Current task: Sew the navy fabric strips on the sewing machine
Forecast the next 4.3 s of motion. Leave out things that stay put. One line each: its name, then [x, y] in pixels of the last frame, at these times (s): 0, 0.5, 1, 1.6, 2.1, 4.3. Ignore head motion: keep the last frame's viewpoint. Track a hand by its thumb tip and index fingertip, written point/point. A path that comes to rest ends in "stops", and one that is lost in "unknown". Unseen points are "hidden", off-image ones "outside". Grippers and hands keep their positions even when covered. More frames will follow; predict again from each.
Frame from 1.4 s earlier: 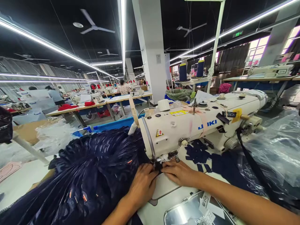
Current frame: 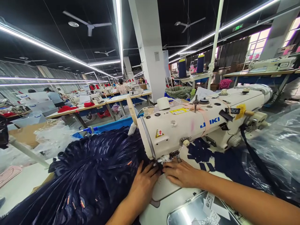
navy fabric garment with straps: [158, 167] [160, 169] [158, 169] [159, 169] [158, 169] [150, 182]
left hand: [153, 182]/[163, 174] [152, 172]/[159, 170] [149, 172]/[154, 166] [147, 170]/[154, 167] [147, 168]/[155, 163] [164, 196]/[168, 202]

